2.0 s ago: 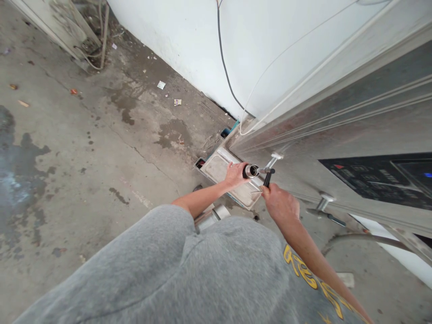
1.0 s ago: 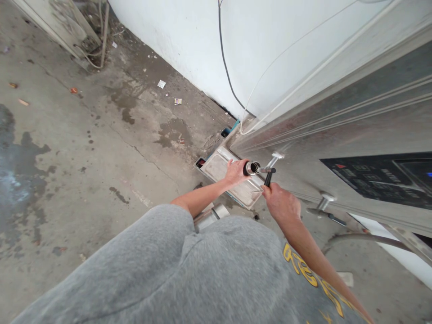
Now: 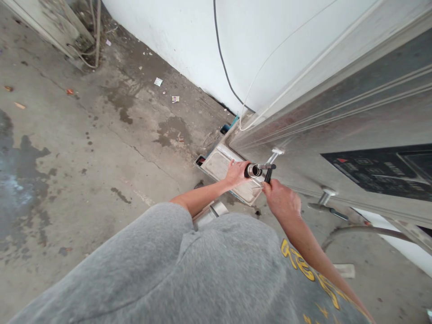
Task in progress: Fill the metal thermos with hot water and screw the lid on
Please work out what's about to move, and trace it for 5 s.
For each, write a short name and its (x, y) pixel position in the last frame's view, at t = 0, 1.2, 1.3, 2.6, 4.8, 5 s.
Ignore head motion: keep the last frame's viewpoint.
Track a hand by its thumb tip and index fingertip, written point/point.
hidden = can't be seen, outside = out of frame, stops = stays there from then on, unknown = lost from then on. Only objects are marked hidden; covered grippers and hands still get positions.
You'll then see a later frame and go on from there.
black tap lever: (269, 175) (269, 174) (269, 174) (271, 175) (282, 167) (282, 167)

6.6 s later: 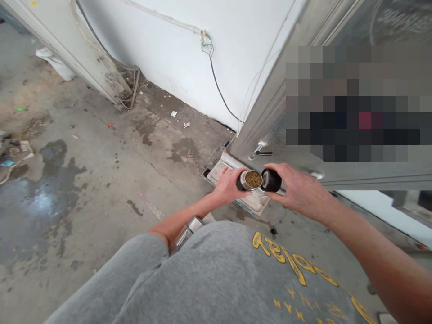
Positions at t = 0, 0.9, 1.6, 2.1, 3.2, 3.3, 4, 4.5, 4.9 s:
dark metal thermos: (250, 181) (241, 169) (247, 165) stops
black thermos lid: (271, 180) (271, 163) (270, 165) (269, 169) (265, 174) (265, 174) (262, 176) (262, 174) (259, 177)
clear bottle with silver cap: (190, 231) (208, 219) (218, 215) (219, 215) (219, 213) stops
left hand: (250, 193)/(248, 172) (243, 178)/(240, 164) (249, 174)/(246, 161) (249, 173)/(247, 160) stops
right hand: (269, 189)/(264, 170) (265, 167)/(270, 151) (263, 168)/(271, 154) (261, 172)/(271, 158) (258, 176)/(268, 165) (257, 177)/(268, 166) (255, 178)/(265, 169) (254, 176)/(266, 167) (253, 180)/(260, 170)

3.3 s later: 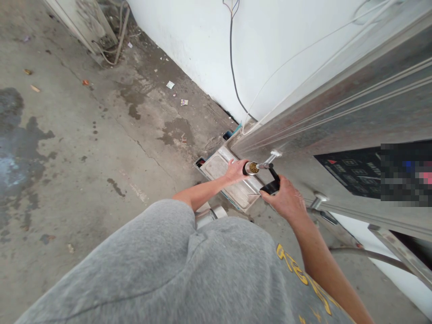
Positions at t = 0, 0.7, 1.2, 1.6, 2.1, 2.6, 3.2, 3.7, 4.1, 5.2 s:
dark metal thermos: (250, 168) (250, 167) (250, 167) (251, 167) (247, 166) (241, 170) (239, 179) (244, 188) (246, 193) (247, 197)
black thermos lid: (270, 188) (267, 189) (268, 189) (264, 190) (274, 182) (266, 183) (251, 182) (256, 193) (258, 200) (260, 201)
clear bottle with silver cap: (211, 216) (211, 216) (211, 214) (211, 213) (208, 214) (194, 218) (185, 229) (186, 234) (187, 239) (187, 243)
left hand: (250, 177)/(251, 163) (250, 177)/(251, 163) (250, 177)/(251, 163) (251, 176)/(252, 162) (247, 175)/(248, 161) (240, 179)/(241, 163) (243, 190)/(244, 171) (250, 200)/(250, 180) (253, 206)/(252, 184) (251, 211)/(252, 191)
right hand: (262, 190)/(275, 178) (259, 191)/(271, 181) (260, 190)/(273, 179) (257, 193)/(265, 181) (268, 186)/(273, 172) (262, 190)/(265, 174) (253, 188)/(251, 170) (254, 199)/(253, 181) (259, 207)/(253, 187) (255, 209)/(260, 193)

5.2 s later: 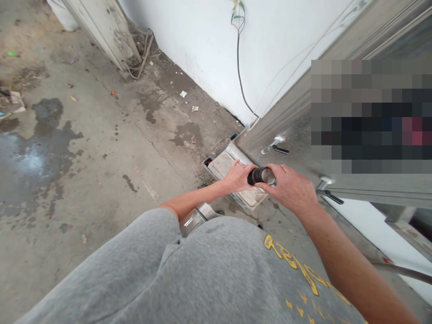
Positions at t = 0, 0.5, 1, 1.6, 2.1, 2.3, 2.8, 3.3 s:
right hand: (261, 183)/(265, 169) (263, 182)/(264, 163) (262, 183)/(264, 164) (259, 179)/(269, 172) (264, 183)/(268, 168) (260, 179)/(273, 171) (268, 183)/(265, 167) (263, 177)/(273, 163)

